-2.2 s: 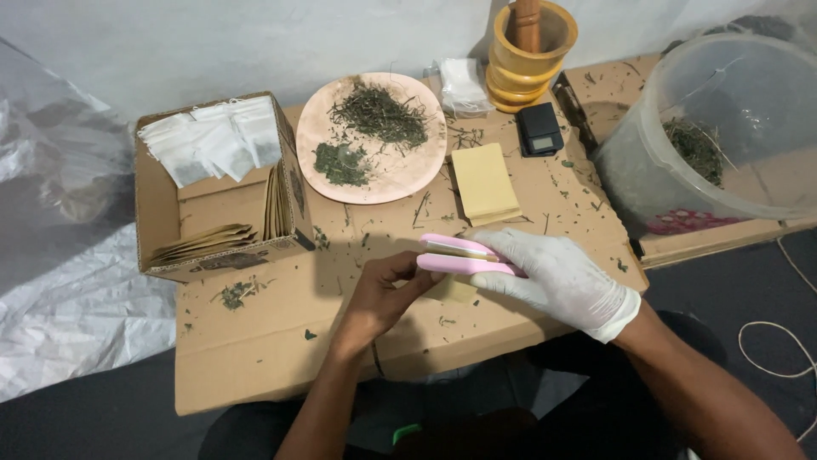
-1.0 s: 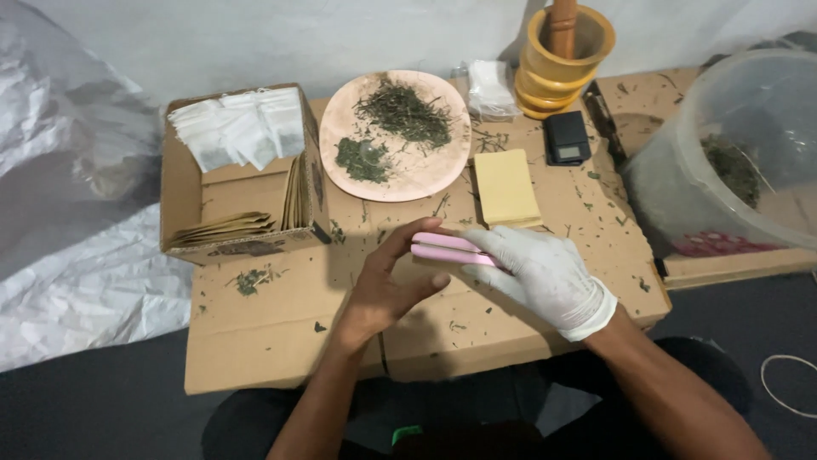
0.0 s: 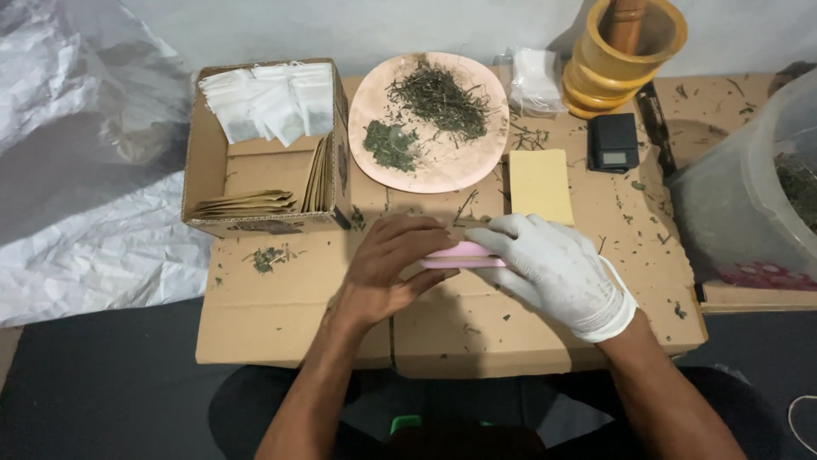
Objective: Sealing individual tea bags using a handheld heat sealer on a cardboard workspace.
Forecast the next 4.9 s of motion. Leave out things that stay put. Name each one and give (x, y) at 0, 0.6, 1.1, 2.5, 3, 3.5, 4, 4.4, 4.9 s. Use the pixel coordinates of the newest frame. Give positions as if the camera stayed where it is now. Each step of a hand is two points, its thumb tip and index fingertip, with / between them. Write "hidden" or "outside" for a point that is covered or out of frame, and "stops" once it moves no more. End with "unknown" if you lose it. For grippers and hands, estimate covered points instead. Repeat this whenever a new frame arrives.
pink handheld heat sealer: (475, 256) (478, 262) (482, 264) (486, 257) (483, 259) (481, 258) (489, 251) (495, 246) (500, 250)
brown paper pouch: hidden (453, 281) (458, 283) (465, 259) (465, 257) (466, 256) (467, 254) (467, 260) (467, 275)
left hand: (451, 271)/(454, 241) (451, 276)/(452, 238) (452, 278)/(464, 250) (451, 266)/(455, 262) (464, 272)/(468, 266) (465, 273)/(491, 270) (445, 260)/(452, 255) (431, 256)/(426, 219) (440, 261)/(448, 246)
right hand: (481, 269)/(471, 237) (484, 280)/(469, 248) (484, 281)/(478, 252) (489, 278)/(487, 249) (482, 276)/(487, 255) (478, 276)/(489, 261) (492, 270)/(489, 243) (499, 266)/(494, 234) (501, 274)/(494, 230)

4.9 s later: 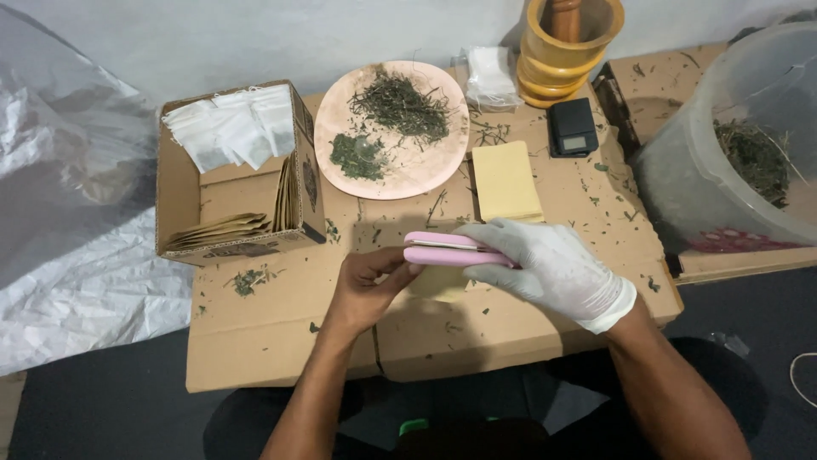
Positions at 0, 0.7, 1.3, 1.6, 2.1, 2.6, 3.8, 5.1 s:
pink handheld heat sealer: (467, 252) (460, 254) (448, 261) (447, 261) (446, 264) (449, 259) (444, 273) (448, 268)
brown paper pouch: (439, 280) (434, 271) (418, 264) (416, 264) (415, 267) (419, 264) hidden (429, 270)
left hand: (414, 268)/(421, 253) (413, 284)/(422, 221) (435, 263)/(428, 242) (434, 266)/(424, 243) (442, 268)/(424, 243) (427, 266)/(407, 242) (438, 272)/(419, 258) (423, 273)/(418, 256)
right hand: (469, 275)/(460, 233) (464, 274)/(455, 235) (449, 271)/(438, 240) (447, 270)/(435, 239) (445, 275)/(439, 251) (450, 276)/(454, 253) (445, 286)/(446, 266) (450, 287)/(442, 257)

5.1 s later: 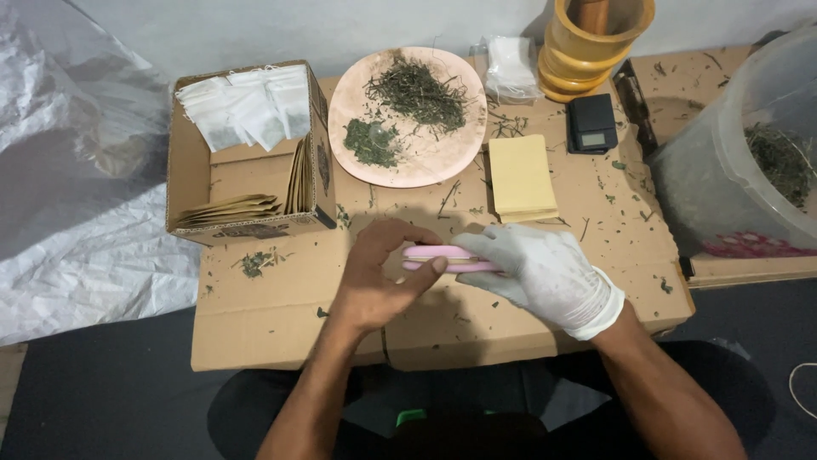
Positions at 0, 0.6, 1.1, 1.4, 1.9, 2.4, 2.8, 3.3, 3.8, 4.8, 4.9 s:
pink handheld heat sealer: (463, 259) (470, 254) (474, 250) (481, 239) (481, 238) (477, 241) (473, 240) (472, 240) (475, 241) (622, 210) (628, 214)
brown paper pouch: (444, 261) (447, 255) (449, 262) (454, 262) (446, 263) (443, 270) (439, 272) (438, 272) (440, 273) (401, 254) (401, 251)
left hand: (439, 263)/(434, 245) (419, 254)/(421, 235) (412, 247)/(422, 233) (430, 261)/(437, 238) (432, 274)/(438, 266) (435, 283)/(440, 272) (432, 280)/(439, 269) (436, 280)/(439, 270) (422, 256)/(422, 281) (378, 242)/(375, 276) (376, 240)/(367, 275)
right hand: (464, 278)/(458, 248) (473, 272)/(462, 243) (479, 269)/(469, 236) (485, 261)/(474, 221) (483, 263)/(475, 222) (480, 267)/(470, 227) (477, 266)/(468, 226) (477, 267)/(469, 228) (479, 261)/(469, 228) (609, 231)/(630, 187) (613, 233)/(639, 197)

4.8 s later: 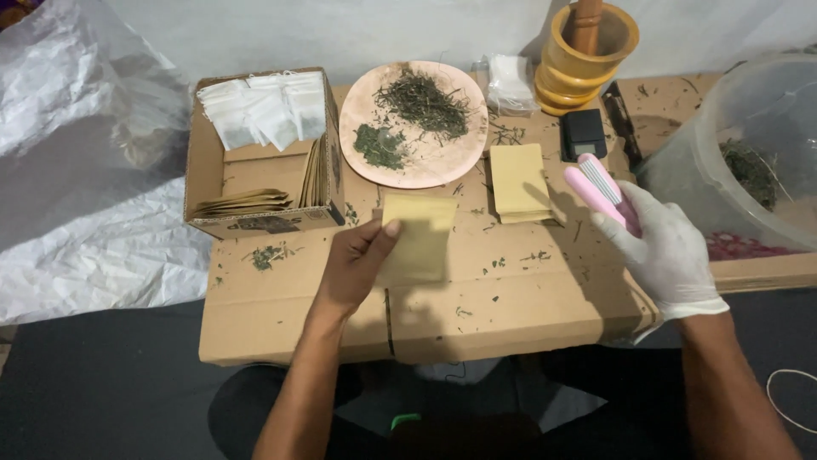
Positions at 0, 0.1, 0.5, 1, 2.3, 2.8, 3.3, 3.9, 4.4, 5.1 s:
pink handheld heat sealer: (611, 206) (616, 211) (600, 223) (602, 228) (592, 217) stops
brown paper pouch: (415, 240) (414, 237) (406, 223) (406, 217) (431, 276) (274, 223) (171, 187) (256, 163) (265, 196) hidden
left hand: (394, 228)/(389, 261) (392, 226)/(382, 259) (378, 218)/(378, 253) (378, 219)/(384, 247) (414, 286)/(429, 275) unknown
right hand: (600, 225)/(618, 186) (603, 228)/(625, 197) (584, 237)/(614, 226) (583, 216)/(624, 220) (453, 286)/(449, 268) (541, 328)/(496, 321) (469, 349)/(467, 316) (526, 289)/(513, 270) (511, 261)/(504, 236) (496, 248)/(490, 244)

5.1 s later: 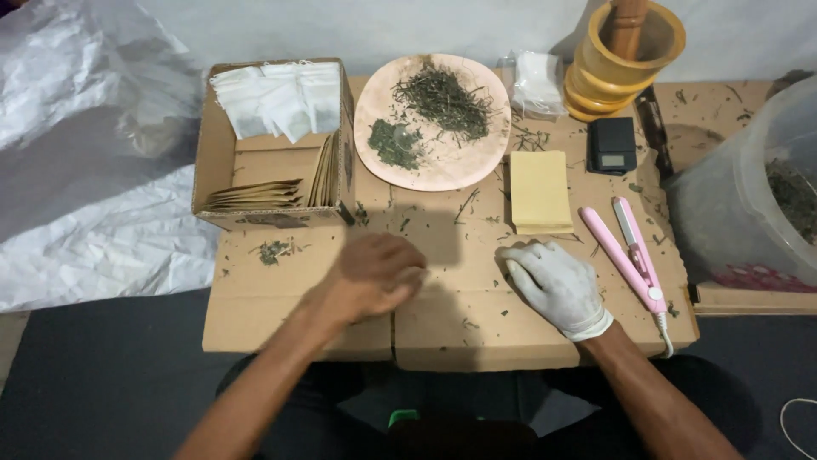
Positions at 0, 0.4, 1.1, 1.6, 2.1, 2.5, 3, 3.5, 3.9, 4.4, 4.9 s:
white tea bag: hidden hidden (284, 108) (284, 108) (284, 108) (276, 110) (267, 109) (256, 92) (416, 240) (452, 259) (459, 267)
left hand: (420, 278)/(419, 264) (441, 278)/(440, 262) (387, 261)/(392, 241) (285, 126)/(271, 145) (291, 126)/(266, 134) (271, 132)/(269, 142) (252, 129)/(251, 132) (268, 117)/(258, 117) (396, 269)/(394, 261) (440, 284)/(423, 272) (458, 276)/(440, 221)
right hand: (508, 260)/(501, 255) (507, 259)/(501, 254) (500, 260)/(493, 253) (501, 260)/(494, 247) (500, 260)/(494, 246) (501, 262)/(494, 247) (503, 263)/(497, 251) (505, 268)/(498, 256) (483, 214)/(471, 192) (461, 236)/(458, 233) (466, 245)/(468, 241)

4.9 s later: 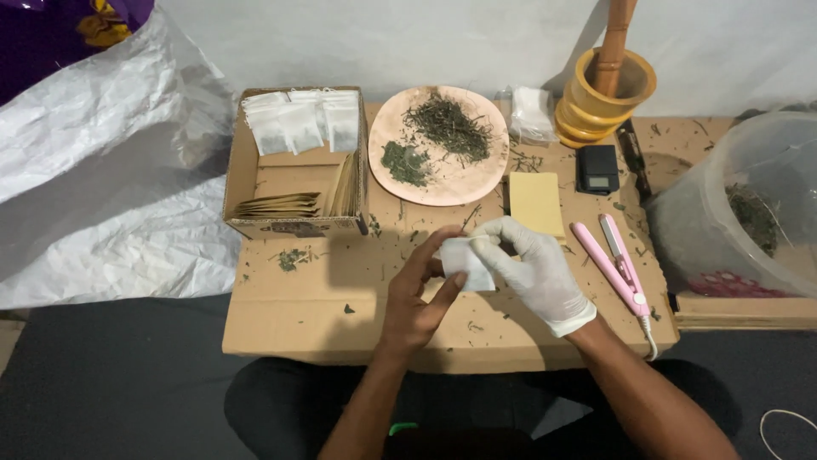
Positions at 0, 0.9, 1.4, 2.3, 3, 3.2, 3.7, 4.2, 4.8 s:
pink handheld heat sealer: (617, 266) (617, 266) (621, 269) (629, 277) (540, 287) (527, 286) (516, 282) (503, 278) (475, 252)
white tea bag: (467, 264) (483, 269) (455, 256) (475, 265) (505, 285) (498, 284) (490, 289) (475, 268) hidden
left hand: (466, 274)/(451, 225) (479, 297)/(460, 239) (451, 271)/(432, 226) (464, 281)/(456, 227) (490, 295)/(499, 253) (487, 295)/(494, 253) (476, 295)/(480, 250) (471, 296)/(466, 246) (433, 264)/(439, 233)
right hand: (472, 248)/(473, 245) (489, 253)/(484, 249) (582, 230)/(596, 204) (623, 300)/(618, 264) (541, 313)/(531, 270) (527, 310)/(519, 271) (509, 298)/(501, 269) (498, 294)/(489, 264) (480, 266)/(475, 249)

